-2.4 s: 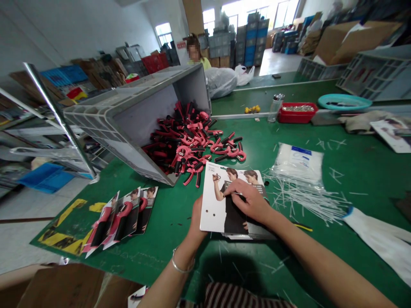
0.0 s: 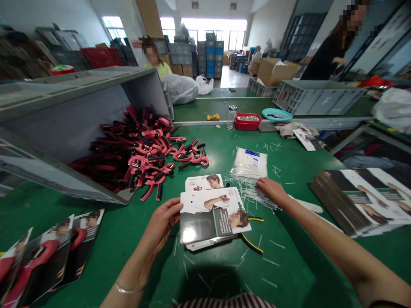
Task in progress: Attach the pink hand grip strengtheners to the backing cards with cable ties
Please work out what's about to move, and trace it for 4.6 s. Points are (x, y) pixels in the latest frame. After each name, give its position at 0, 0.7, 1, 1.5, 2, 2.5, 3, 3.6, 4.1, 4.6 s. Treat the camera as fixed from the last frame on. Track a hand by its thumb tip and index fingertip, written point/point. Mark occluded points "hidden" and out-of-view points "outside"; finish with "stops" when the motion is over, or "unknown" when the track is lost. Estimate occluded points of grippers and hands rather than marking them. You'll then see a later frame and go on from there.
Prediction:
printed backing card: (213, 214) (213, 213) (214, 215) (212, 217) (210, 199) (209, 201) (194, 208) stops
white cable tie: hidden hidden hidden (255, 193) (245, 188) (243, 176) (183, 175) (168, 181) (171, 181) (168, 193)
left hand: (185, 204)/(185, 200) (185, 205)/(186, 200) (186, 205)/(187, 201) (184, 210)/(183, 205) (185, 194)/(185, 190) (181, 195)/(183, 191) (171, 197)/(174, 193) (168, 197)/(173, 194) (177, 200)/(176, 195) (169, 209)/(173, 206)
right hand: (259, 186)/(257, 187) (264, 196)/(266, 195) (265, 189)/(263, 193) (259, 195)/(258, 196) (245, 189)/(247, 191) (243, 172)/(243, 174) (187, 179)/(190, 180) (180, 184)/(182, 185) (180, 187)/(182, 189) (181, 187)/(182, 189)

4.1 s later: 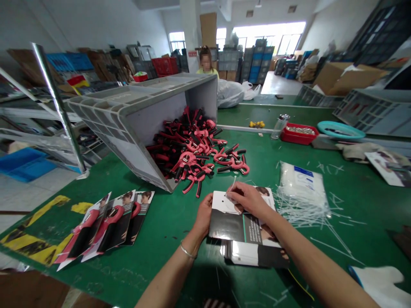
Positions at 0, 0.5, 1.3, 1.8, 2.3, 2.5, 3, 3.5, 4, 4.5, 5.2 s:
printed backing card: (241, 216) (241, 218) (243, 221) (251, 208) (265, 223) stops
pink hand grip strengthener: (237, 166) (237, 166) (237, 166) (237, 166) (273, 167) (297, 170) (252, 199) (255, 214) (259, 218) (258, 217) (261, 212)
white cable tie: hidden hidden hidden hidden hidden hidden hidden (250, 202) (258, 205) stops
white cable tie: (232, 187) (228, 198) (219, 199) (233, 222) (247, 232) stops
left hand: (222, 204)/(220, 199) (214, 211)/(216, 209) (213, 195)/(214, 191) (228, 224)/(224, 215) (218, 212)/(217, 206) (239, 198)/(240, 176) (243, 201)/(248, 190) (250, 198)/(254, 194) (258, 205)/(258, 205) (258, 206)/(258, 206) (269, 237)/(266, 240)
right hand: (229, 193)/(230, 195) (230, 193)/(230, 195) (224, 200)/(224, 202) (258, 172)/(251, 169) (270, 163)/(269, 165) (307, 146)/(293, 158) (266, 207)/(257, 188) (263, 229)/(256, 221) (262, 211)/(260, 214) (258, 213)/(257, 218) (261, 208)/(257, 196)

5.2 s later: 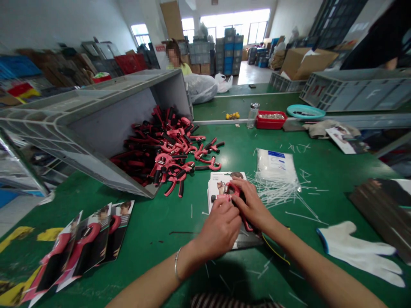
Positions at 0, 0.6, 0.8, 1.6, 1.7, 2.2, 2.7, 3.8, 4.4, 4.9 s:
printed backing card: (232, 205) (232, 205) (232, 205) (232, 205) (232, 205) (232, 205) (232, 205) (218, 204) (226, 205) (228, 204)
pink hand grip strengthener: (234, 198) (226, 197) (228, 198) (228, 198) (228, 198) (229, 197) (229, 195) (221, 199) (229, 198) (229, 197)
yellow-handled cutting pliers: (275, 246) (275, 246) (275, 246) (275, 246) (275, 246) (275, 246) (275, 246) hidden (250, 208) (244, 199)
white cable tie: (218, 220) (220, 219) (216, 220) (225, 214) (225, 214) (224, 219) (226, 215) hidden hidden hidden
left hand: (241, 219)/(240, 223) (218, 216)/(218, 214) (212, 216)/(216, 213) (223, 214)/(224, 215) (224, 214)/(225, 216) (225, 216)/(221, 223) (225, 217)/(221, 207) (209, 202)/(199, 201) (217, 198)/(214, 191) (217, 198)/(214, 191)
right hand: (234, 195)/(229, 184) (228, 219)/(228, 219) (228, 216)/(228, 218) (235, 213)/(237, 216) (234, 213)/(237, 217) (226, 220)/(229, 217) (232, 210)/(231, 213) unknown

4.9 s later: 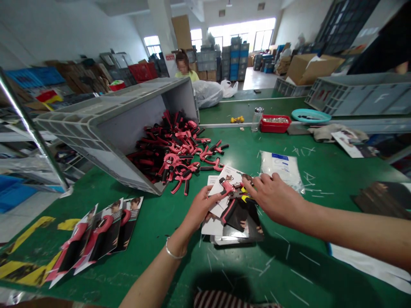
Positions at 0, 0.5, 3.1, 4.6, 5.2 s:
printed backing card: (231, 198) (231, 196) (103, 229) stops
printed backing card: (245, 228) (245, 228) (245, 228) (244, 201) (233, 203)
pink hand grip strengthener: (232, 193) (233, 193) (100, 230) stops
yellow-handled cutting pliers: (247, 195) (246, 212) (276, 255) stops
white cable tie: hidden hidden hidden (259, 200) (258, 171)
right hand: (263, 194)/(244, 182) (257, 209)/(243, 197) (282, 220)/(277, 218) (256, 187)/(253, 190) (258, 170)/(258, 172)

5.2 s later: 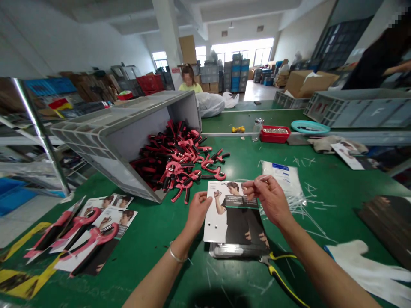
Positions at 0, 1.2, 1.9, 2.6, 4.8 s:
printed backing card: (232, 214) (224, 213) (218, 213) (213, 213) (228, 218)
white cable tie: (258, 181) (236, 200) (232, 198) (221, 205) (232, 204)
left hand: (212, 196)/(208, 193) (212, 206)/(213, 199) (205, 200)/(206, 196) unknown
right hand: (258, 180)/(258, 182) (231, 200)/(229, 197) (229, 199)/(228, 197) (224, 204)/(223, 202) (232, 206)/(229, 206)

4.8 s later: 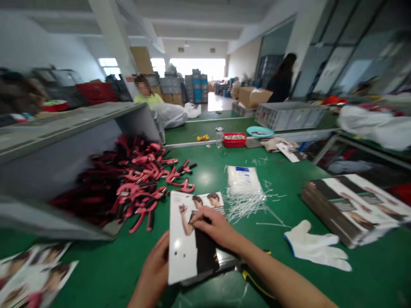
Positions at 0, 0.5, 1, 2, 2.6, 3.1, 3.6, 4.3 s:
printed backing card: (194, 237) (190, 234) (188, 235) (188, 236) (186, 239) (183, 239) (182, 221) (187, 232)
white cable tie: (195, 222) (190, 227) (188, 228) (186, 230) (187, 232) hidden hidden hidden
white cable tie: hidden hidden hidden hidden hidden hidden (267, 208) (237, 230)
left hand: (184, 258)/(183, 238) (183, 246)/(182, 250) (181, 247)/(178, 250) (180, 243)/(178, 250) (171, 236)/(175, 227) (182, 239)/(179, 223) (166, 238)/(166, 232) (160, 239)/(164, 232)
right hand: (193, 224)/(191, 225) (194, 226)/(189, 230) (198, 227)/(187, 232) (196, 230)/(186, 234) (191, 232)/(191, 235) (261, 225)/(257, 222) (267, 212)/(265, 213) (232, 217)/(234, 223)

